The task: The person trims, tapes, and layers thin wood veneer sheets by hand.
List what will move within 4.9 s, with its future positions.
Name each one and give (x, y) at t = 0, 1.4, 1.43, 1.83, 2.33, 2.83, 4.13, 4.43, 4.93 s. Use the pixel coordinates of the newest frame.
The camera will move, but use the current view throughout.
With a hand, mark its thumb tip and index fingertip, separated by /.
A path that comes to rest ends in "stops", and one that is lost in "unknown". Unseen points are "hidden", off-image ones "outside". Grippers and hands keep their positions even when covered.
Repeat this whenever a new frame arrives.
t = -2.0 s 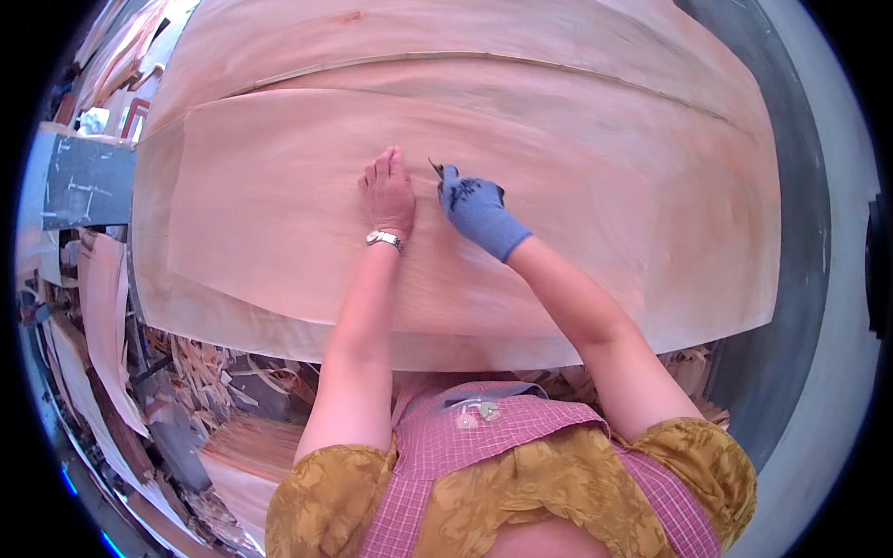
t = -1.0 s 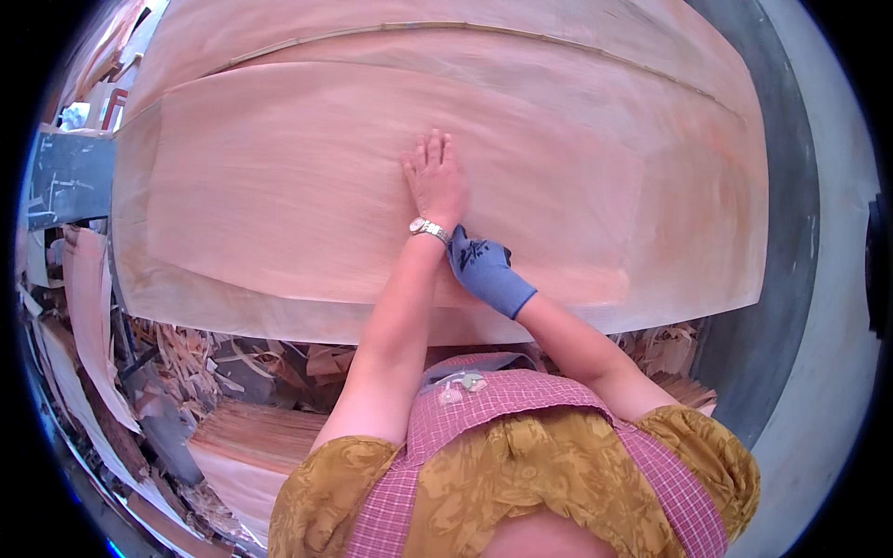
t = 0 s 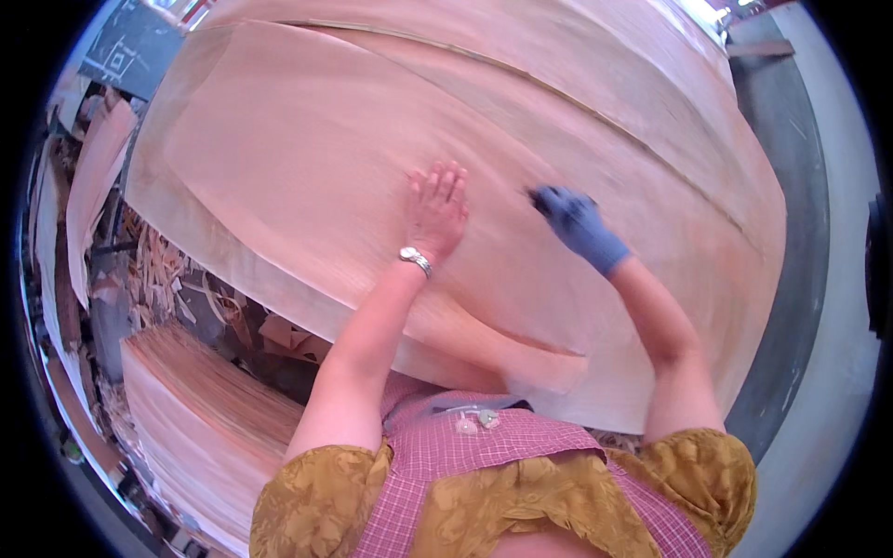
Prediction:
small dark utility knife: (536, 197) (606, 299) (604, 303) (563, 362) (589, 310) (535, 314) (551, 285) (548, 265) (325, 247)
medium pink veneer sheet: (328, 174) (431, 225) (431, 225) (431, 225) (431, 225) (322, 166) (176, 242) (116, 218) (85, 205)
oval veneer patch: hidden hidden hidden (509, 267) (509, 267) (509, 267) (514, 259) (492, 246) (492, 246)
left hand: (463, 203)/(464, 171) (602, 297)/(617, 277) (602, 298)/(618, 277) (600, 303)/(618, 281) (565, 241)/(573, 214) (393, 101)/(397, 99) (88, 276)/(91, 268) (56, 296)/(55, 286) (49, 242)/(49, 238)
right hand: (544, 206)/(539, 197) (606, 318)/(611, 310) (602, 323)/(607, 316) (558, 376)/(570, 369) (586, 323)/(591, 313) (534, 318)/(545, 312) (546, 294)/(555, 285) (537, 269)/(553, 272) (318, 252)/(332, 255)

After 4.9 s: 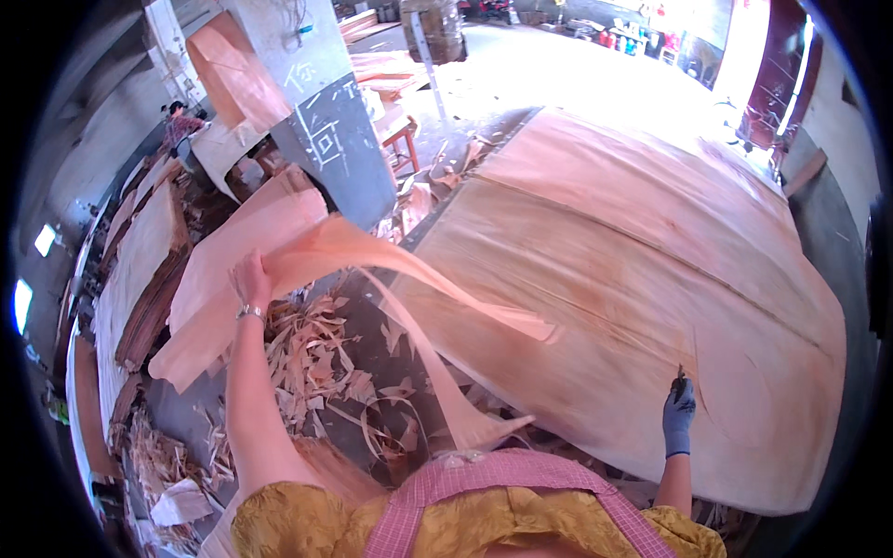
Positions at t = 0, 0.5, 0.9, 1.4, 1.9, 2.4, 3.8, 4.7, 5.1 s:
small dark utility knife: (679, 379) (605, 305) (515, 284) (439, 263) (481, 229) (457, 76) (701, 406) (711, 378) (780, 351)
medium pink veneer sheet: (300, 262) (248, 231) (260, 254) (253, 224) (254, 247) stops
white paper tape strip: (428, 70) (428, 70) (428, 70) (428, 70) (428, 70) (415, 140) (712, 386) (715, 341) (774, 356)
left hand: (259, 266)/(260, 261) (221, 206)/(223, 208) (234, 214)/(235, 214) (255, 212)/(247, 193) (446, 104)/(450, 96) (444, 188)/(459, 198) (700, 368)/(689, 367) (677, 341)/(689, 330) (699, 345)/(713, 333)
right hand: (678, 382)/(680, 385) (601, 306)/(603, 313) (511, 283)/(514, 293) (434, 259)/(439, 265) (474, 223)/(478, 230) (433, 80)/(437, 83) (690, 397)/(693, 389) (704, 374)/(701, 379) (771, 346)/(767, 351)

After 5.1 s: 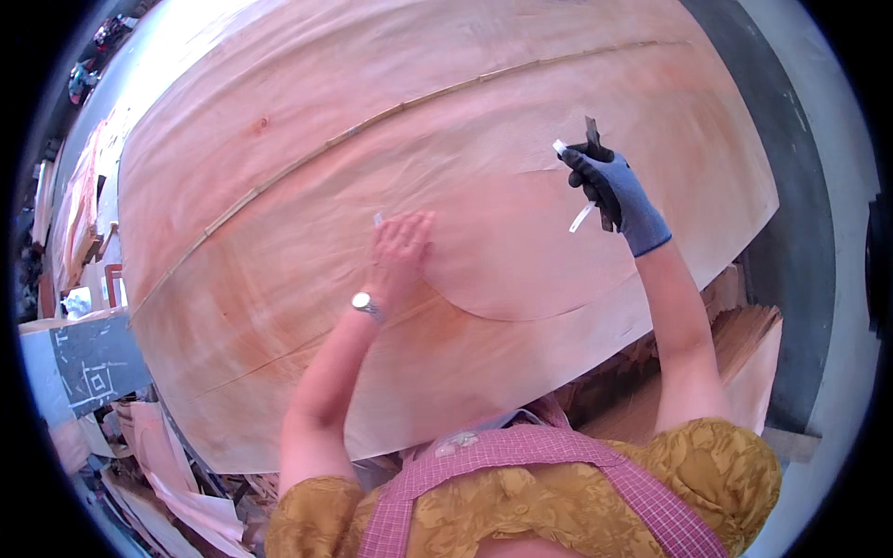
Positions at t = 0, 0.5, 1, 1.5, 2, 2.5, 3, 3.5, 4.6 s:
small dark utility knife: (596, 151) (587, 202) (665, 252) (640, 275) (605, 296) (555, 310) (565, 347) (390, 414) (269, 479)
white paper tape strip: (579, 209) (570, 198) (664, 241) (656, 273) (618, 339) (551, 332) (546, 358) (349, 463) (166, 400)
left hand: (428, 246)/(433, 216) (532, 208)/(540, 175) (556, 213)/(565, 182) (625, 298)/(637, 265) (528, 328)/(516, 285) (535, 355)/(541, 314) (531, 355)/(547, 324) (410, 306)/(400, 276) (154, 332)/(139, 318)
right hand: (568, 156)/(565, 162) (570, 199)/(566, 206) (651, 248)/(647, 253) (643, 281)/(649, 277) (593, 300)/(590, 301) (544, 322)/(561, 311) (548, 346)/(547, 346) (381, 431)/(400, 411) (260, 478)/(262, 473)

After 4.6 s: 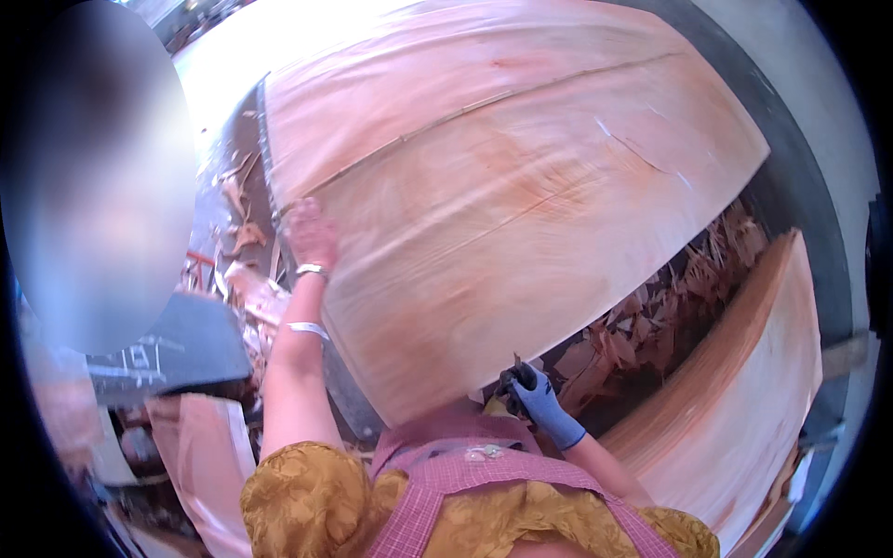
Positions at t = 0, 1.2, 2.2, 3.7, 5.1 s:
small dark utility knife: (519, 374) (438, 352) (407, 420) outside outside
large peach veneer sheet: (509, 188) (493, 181) (542, 241) (662, 533) outside
long thin bamboo stick: (467, 109) (533, 196) (542, 296) hidden hidden
white paper tape strip: (308, 329) (268, 221) (316, 280) (357, 502) outside
left hand: (332, 222)/(313, 201) (315, 181)/(310, 164) (463, 289)/(469, 272) (483, 505)/(468, 526) outside
right hand: (505, 378)/(501, 375) (419, 347)/(451, 348) (398, 417)/(415, 416) outside outside

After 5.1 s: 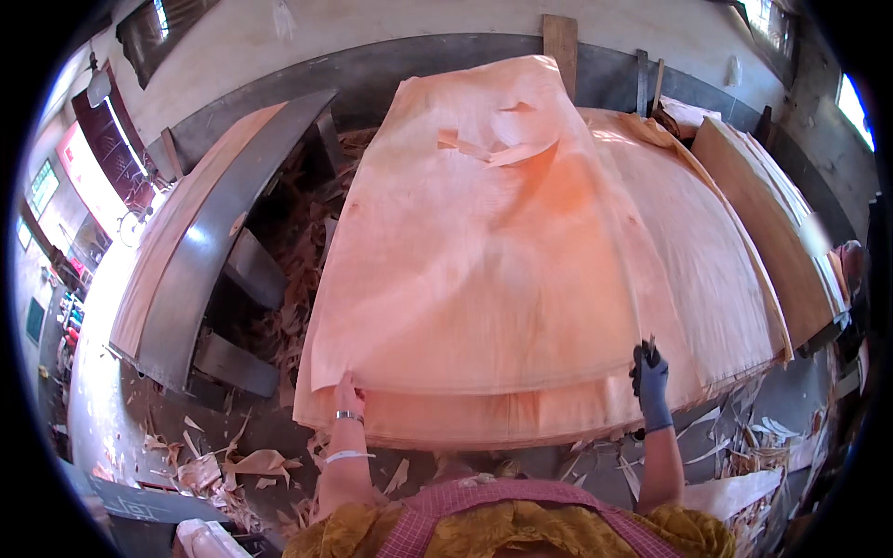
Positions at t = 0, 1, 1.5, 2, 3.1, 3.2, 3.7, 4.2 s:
small dark utility knife: (649, 354) (635, 394) (629, 406) (628, 404) (629, 417) (624, 421) (617, 424) (617, 426)
oval veneer patch: (519, 128) (517, 148) (521, 149) hidden hidden hidden hidden (529, 157)
large peach veneer sheet: (481, 244) (472, 258) (482, 262) (471, 267) (461, 336) (480, 339) (511, 324) (503, 291)
white paper tape strip: (347, 455) (373, 485) (371, 491) (372, 492) (323, 484) (309, 483) (323, 480) (450, 465)
left hand: (347, 370)/(352, 377) (370, 409)/(373, 414) (363, 414)/(367, 419) (362, 409)/(366, 413) (319, 415)/(325, 423) (307, 415)/(313, 423) (328, 409)/(314, 413) (541, 421)/(545, 386)
right hand: (641, 349)/(639, 348) (628, 390)/(634, 382) (619, 402)/(625, 395) (621, 398)/(629, 393) (617, 418)/(628, 404) (612, 420)/(622, 410) (608, 421)/(622, 410) (605, 425)/(625, 418)

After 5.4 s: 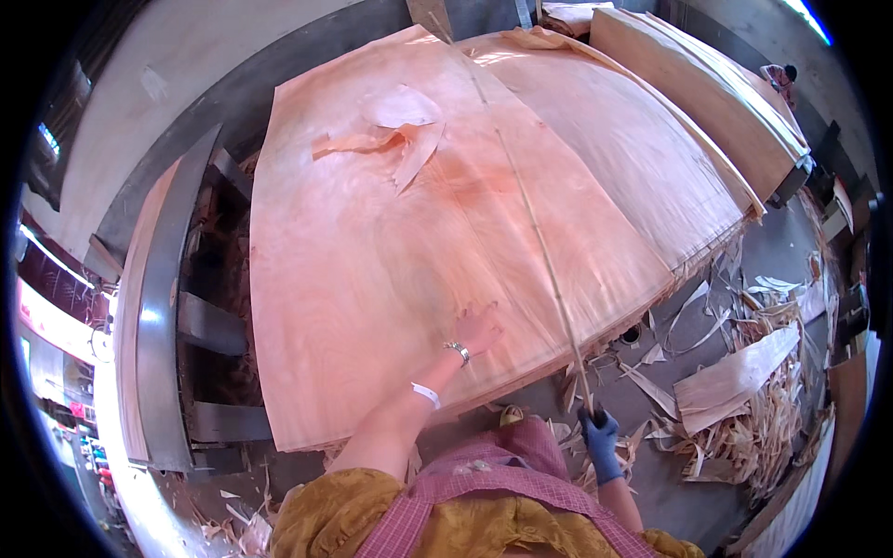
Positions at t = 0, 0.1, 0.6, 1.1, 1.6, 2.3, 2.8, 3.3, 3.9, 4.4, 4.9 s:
small dark utility knife: (599, 416) (583, 390) (580, 325) (578, 323) (589, 319) (308, 405) (190, 435) (156, 466) (145, 429) (143, 420) (135, 423)
long thin bamboo stick: (530, 216) (511, 202) (508, 181) (503, 178) (503, 164) (188, 298) (133, 378) (132, 428) (116, 402) (113, 395) (114, 388)
white paper tape strip: (426, 393) (415, 382) (387, 265) (333, 245) (351, 455) outside outside (171, 536) (138, 511) (133, 487) (135, 483)
torn veneer scrap: (393, 142) (393, 142) (393, 142) (368, 137) (214, 421) outside outside hidden hidden hidden hidden
large pink veneer sheet: (139, 300) (139, 300) (139, 300) (139, 300) (139, 300) (139, 300) (139, 300) (139, 300) (139, 300) (124, 384) (120, 384)
left hand: (499, 330)/(492, 304) (487, 313)/(479, 286) (414, 204)/(409, 188) (344, 165)/(330, 146) (230, 469)/(224, 474) outside outside (151, 483)/(157, 480) (139, 469)/(143, 474) (131, 449)/(136, 455) (135, 451)/(139, 455)
right hand: (585, 411)/(589, 420) (570, 384)/(573, 395) (568, 321)/(577, 330) (567, 318)/(575, 325) (574, 316)/(581, 324) (288, 391)/(299, 398) (178, 423)/(184, 428) (150, 461)/(154, 458) (144, 434)/(148, 424) (144, 425)/(144, 421) (134, 424)/(138, 426)

